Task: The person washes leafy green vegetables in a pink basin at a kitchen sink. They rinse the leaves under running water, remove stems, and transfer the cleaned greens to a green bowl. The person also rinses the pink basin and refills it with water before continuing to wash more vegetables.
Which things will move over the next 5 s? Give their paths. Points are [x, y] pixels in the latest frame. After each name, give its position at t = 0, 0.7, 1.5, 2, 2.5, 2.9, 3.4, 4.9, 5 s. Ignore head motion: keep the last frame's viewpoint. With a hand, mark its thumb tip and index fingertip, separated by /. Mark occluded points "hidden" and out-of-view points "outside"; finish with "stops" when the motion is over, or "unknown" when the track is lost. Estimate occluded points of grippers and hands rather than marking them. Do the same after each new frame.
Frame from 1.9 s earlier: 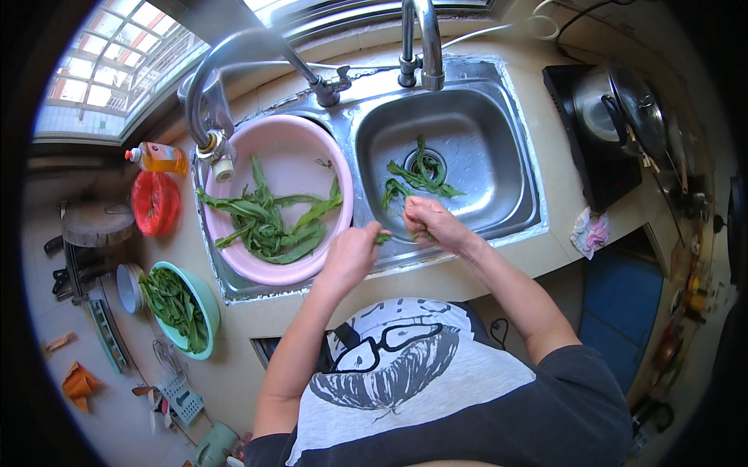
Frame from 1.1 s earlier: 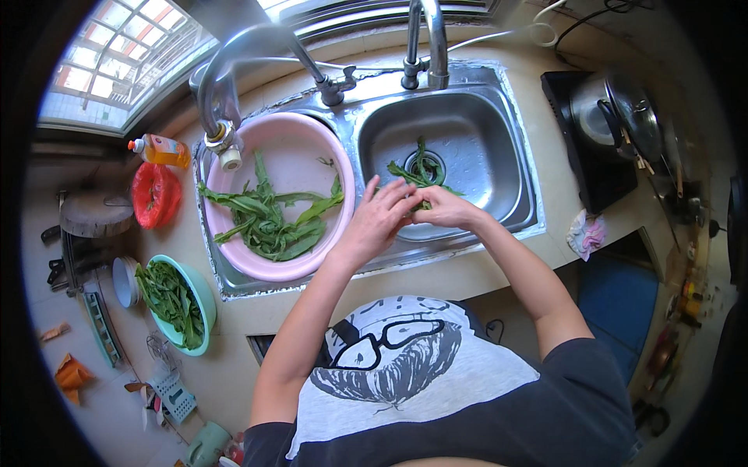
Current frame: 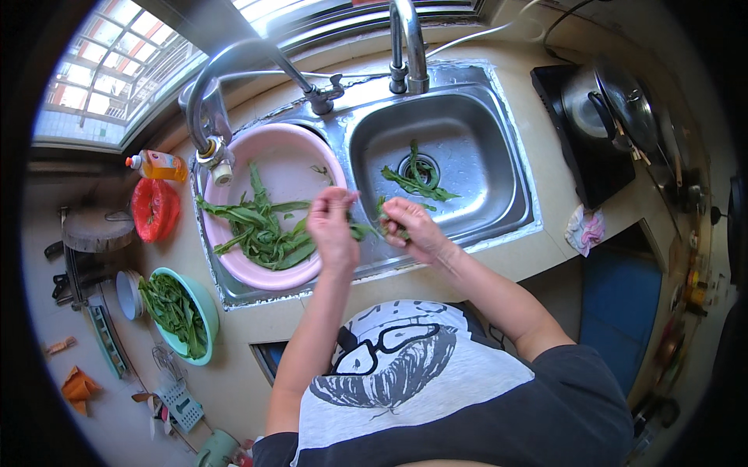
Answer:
handful of vegetable stems and scraps: [395, 224] [413, 186] [411, 194] [399, 220] [386, 229] [369, 230] [520, 191] [397, 234] [397, 238]
left hand: [333, 192]/[338, 191] [364, 217]/[367, 209] [348, 208]/[347, 184] [360, 243]/[369, 218] [358, 240]/[354, 234] [330, 228]/[330, 227] [200, 244]/[202, 249] [376, 236]/[371, 228] [376, 235]/[371, 228]
right hand: [387, 206]/[387, 214] [407, 192]/[416, 187] [390, 176]/[400, 194] [383, 209]/[390, 225] [362, 229]/[364, 236] [351, 231]/[358, 228] [518, 177]/[522, 183] [386, 225]/[386, 234] [387, 223]/[386, 234]

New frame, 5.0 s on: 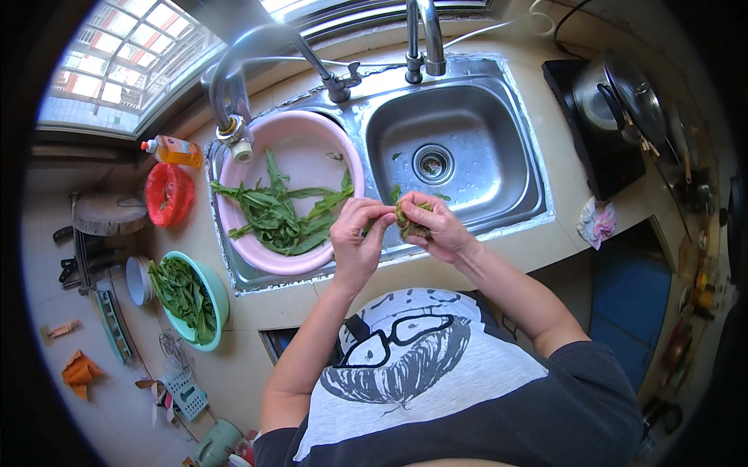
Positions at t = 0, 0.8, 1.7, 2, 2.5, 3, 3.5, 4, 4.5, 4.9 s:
bunch of leafy greens: [280, 215] [280, 215] [275, 208] [273, 212] [271, 216] [271, 213] [278, 209] [286, 208] [281, 208] [299, 201]
handful of vegetable stems and scraps: [413, 219] [509, 173] [406, 176] [437, 217] [370, 200] [129, 194] [164, 198] stops
left hand: [392, 216]/[387, 209] [201, 237]/[208, 233] [239, 236]/[245, 232] [246, 232]/[254, 229] [269, 224]/[280, 217] [288, 228]/[286, 221] [283, 224]/[282, 216] [294, 224]/[295, 217] [281, 220]/[290, 225] [292, 196]/[302, 206]
right hand: [404, 204]/[402, 215] [504, 170]/[508, 170] [400, 182]/[394, 170] [433, 225]/[431, 222] [352, 197]/[351, 192] [131, 202]/[132, 195] [145, 189]/[142, 188] [114, 196]/[116, 192] [225, 172]/[219, 168] [306, 162]/[314, 156]

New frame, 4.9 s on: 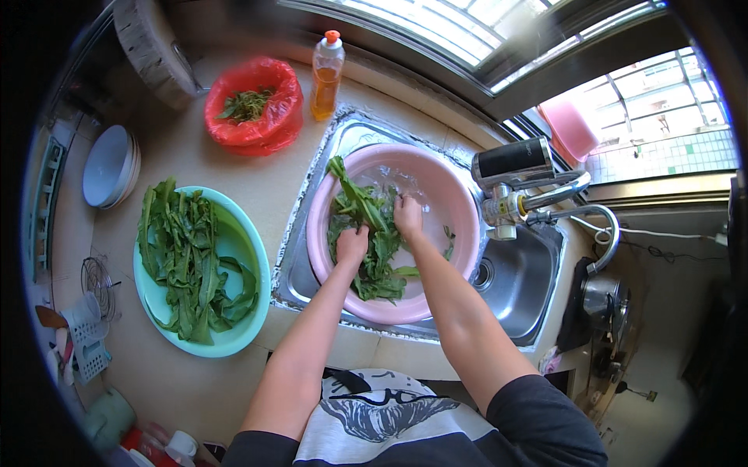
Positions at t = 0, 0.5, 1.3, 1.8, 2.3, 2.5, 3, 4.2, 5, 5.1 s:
bunch of leafy greens: [366, 231] [368, 228] [377, 248] [382, 249] [382, 252] [379, 254] [409, 199] [305, 200] [306, 208] [306, 210]
left hand: [367, 223]/[361, 236] [372, 234]/[361, 235] [361, 209]/[349, 204] [357, 212]/[349, 209] [361, 216]/[352, 199] [357, 223]/[350, 205] [393, 191]/[397, 168] [302, 161]/[298, 155] [299, 161]/[290, 154] [301, 162]/[291, 156]
right hand: [393, 200]/[398, 198] [378, 185]/[386, 186] [402, 222]/[411, 215] [401, 223]/[410, 222] [403, 231]/[411, 219] [397, 237]/[400, 228] [413, 215]/[408, 191] [420, 265]/[412, 259] [441, 273]/[435, 254] [444, 276]/[435, 262]

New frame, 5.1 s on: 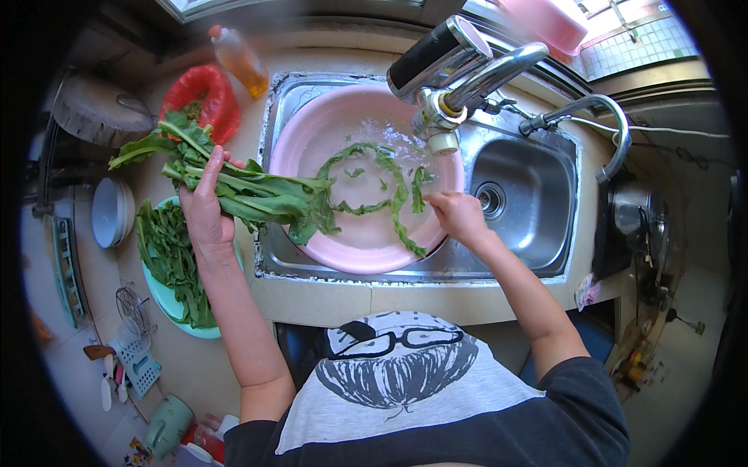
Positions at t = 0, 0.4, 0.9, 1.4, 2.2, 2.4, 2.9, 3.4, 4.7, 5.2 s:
bunch of leafy greens: [240, 187] [226, 180] [220, 178] [260, 190] [362, 186] [363, 194] [353, 156] [312, 154] [247, 213] [197, 242]
left hand: [217, 149]/[213, 147] [204, 145]/[202, 141] [196, 142]/[199, 142] [259, 157]/[260, 159] [361, 175]/[347, 160] [363, 183]/[350, 162] [356, 162]/[351, 146] [355, 155]/[321, 112] [215, 216]/[217, 211] [212, 254]/[165, 228]
right hand: [433, 211]/[420, 198] [414, 210]/[405, 201] [383, 223]/[387, 219] [362, 144]/[363, 154] [384, 174]/[391, 160] [388, 178]/[390, 166] [357, 155]/[361, 127] [346, 128]/[290, 126] [335, 217]/[320, 201] [288, 198]/[279, 176]

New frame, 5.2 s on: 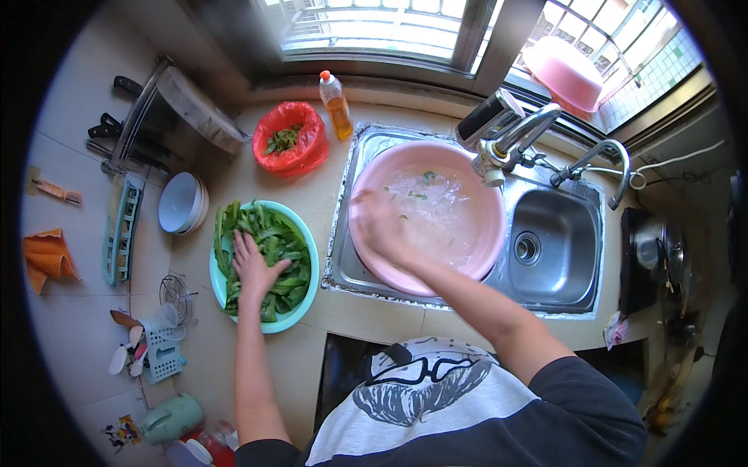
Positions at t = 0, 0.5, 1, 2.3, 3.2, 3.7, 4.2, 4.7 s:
pink plastic basin: [427, 217] [427, 217] [427, 217] [427, 217] [426, 218] [423, 222] [414, 219] [409, 218]
bunch of leafy greens: [267, 251] [269, 248] [260, 255] [266, 243] [283, 253] stops
left hand: [280, 263]/[241, 229] [294, 265]/[248, 233] [262, 272]/[211, 240] [264, 270]/[239, 245] [357, 255]/[360, 257] [369, 254]/[364, 240] [361, 253]/[362, 238] [368, 254]/[368, 239]
right hand: [364, 223]/[359, 204] [392, 205]/[391, 202] [399, 226]/[398, 228] [370, 208]/[367, 201] [487, 266]/[497, 251] [481, 265]/[497, 252] [472, 261]/[471, 254] [464, 263]/[458, 258]

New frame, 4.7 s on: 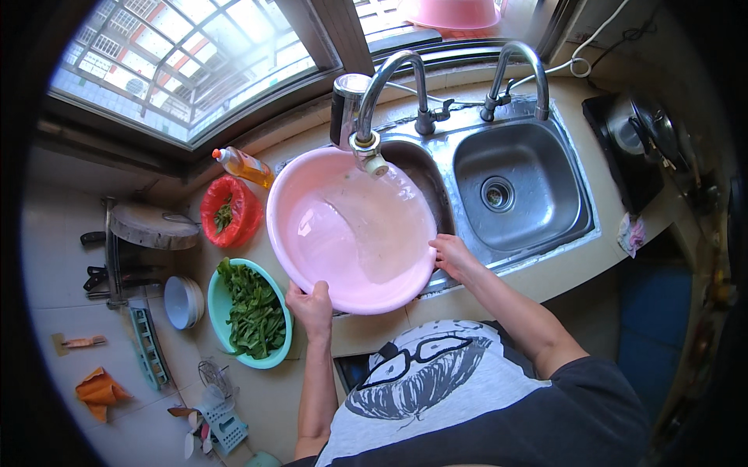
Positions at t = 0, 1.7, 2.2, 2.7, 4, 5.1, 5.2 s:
pink plastic basin: [352, 230] [314, 220] [362, 231] [339, 215] [330, 235] [415, 202] [423, 204]
left hand: [319, 285]/[314, 271] [259, 266]/[252, 269] [298, 249]/[287, 250] [299, 249]/[287, 268] [293, 265]/[283, 299] [371, 213]/[361, 221] [376, 206]/[368, 217]
right hand: [430, 243]/[424, 240] [416, 153]/[418, 122] [393, 185]/[387, 186] [335, 257]/[317, 254] [390, 201]/[392, 204] [469, 178]/[474, 175] [482, 185]/[485, 182]

